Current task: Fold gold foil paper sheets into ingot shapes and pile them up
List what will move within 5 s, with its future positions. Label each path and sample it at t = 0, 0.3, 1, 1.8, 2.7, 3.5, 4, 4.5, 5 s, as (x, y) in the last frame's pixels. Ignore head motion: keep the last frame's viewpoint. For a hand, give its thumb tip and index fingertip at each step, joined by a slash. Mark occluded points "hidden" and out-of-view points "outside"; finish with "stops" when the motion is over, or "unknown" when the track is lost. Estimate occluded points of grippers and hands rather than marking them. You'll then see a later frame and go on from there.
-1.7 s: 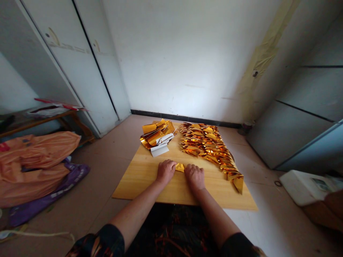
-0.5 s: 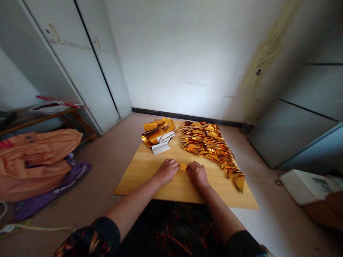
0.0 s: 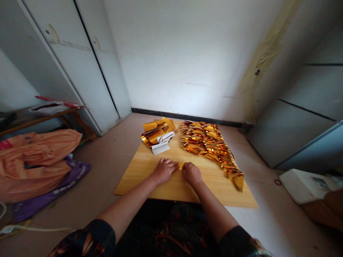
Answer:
left hand: (175, 170)/(180, 168) (170, 169)/(176, 168) (169, 169)/(175, 168) (169, 170)/(175, 168) (172, 166)/(171, 165) (170, 167)/(171, 166) (170, 166)/(176, 162) (176, 166)/(178, 166) (181, 166)/(182, 168)
right hand: (185, 168)/(183, 169) (181, 168)/(183, 168) (186, 169)/(185, 168) (184, 165)/(184, 164) (180, 168)/(179, 166) (178, 167)/(180, 165) (182, 164)/(182, 163) (185, 167)/(183, 169) (186, 167)/(183, 166)

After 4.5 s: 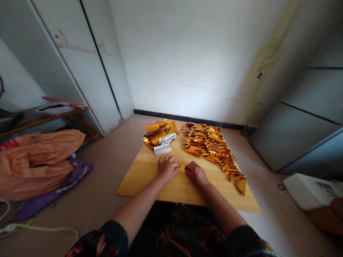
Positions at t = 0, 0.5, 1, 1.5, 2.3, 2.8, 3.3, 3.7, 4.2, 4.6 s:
gold foil paper ingot: (182, 168) (184, 168) (186, 169) (187, 170) (184, 167) (183, 163) stops
left hand: (178, 168)/(179, 168) (183, 168)/(184, 170) (182, 168)/(185, 169) (182, 171)/(186, 167) (181, 169)/(184, 166) (180, 163)/(182, 157) (185, 165)/(183, 159) (182, 166)/(183, 159) stops
right hand: (187, 169)/(185, 171) (188, 169)/(184, 169) (191, 172)/(189, 175) (192, 174)/(189, 170) (187, 168)/(187, 170) (189, 165)/(189, 168) (189, 164)/(188, 167) stops

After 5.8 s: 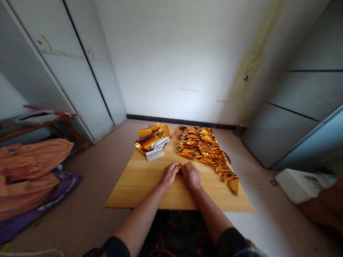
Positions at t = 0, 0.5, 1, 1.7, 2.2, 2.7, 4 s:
gold foil paper ingot: (179, 168) (180, 166) (179, 167) (179, 168) (179, 167) (180, 166) (214, 144)
left hand: (177, 167)/(181, 165) (177, 168)/(180, 164) (174, 166)/(176, 160) (175, 167)/(178, 163) (175, 166)/(175, 161) (176, 165)/(175, 161) (176, 170)/(175, 165)
right hand: (183, 166)/(183, 170) (182, 167)/(181, 166) (183, 169)/(182, 168) (184, 168)/(183, 171) (185, 168)/(184, 167) (186, 168)/(184, 169) (213, 146)/(213, 146)

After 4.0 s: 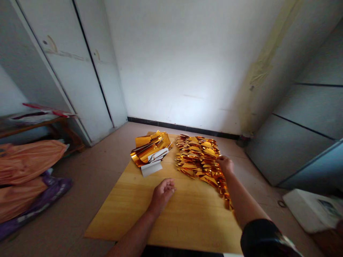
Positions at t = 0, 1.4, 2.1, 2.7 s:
left hand: (174, 189)/(174, 181) (175, 191)/(174, 185) (153, 162)/(155, 159) (147, 155)/(146, 162)
right hand: (217, 160)/(217, 160) (219, 158)/(219, 160) (185, 191)/(183, 195) (185, 190)/(183, 193)

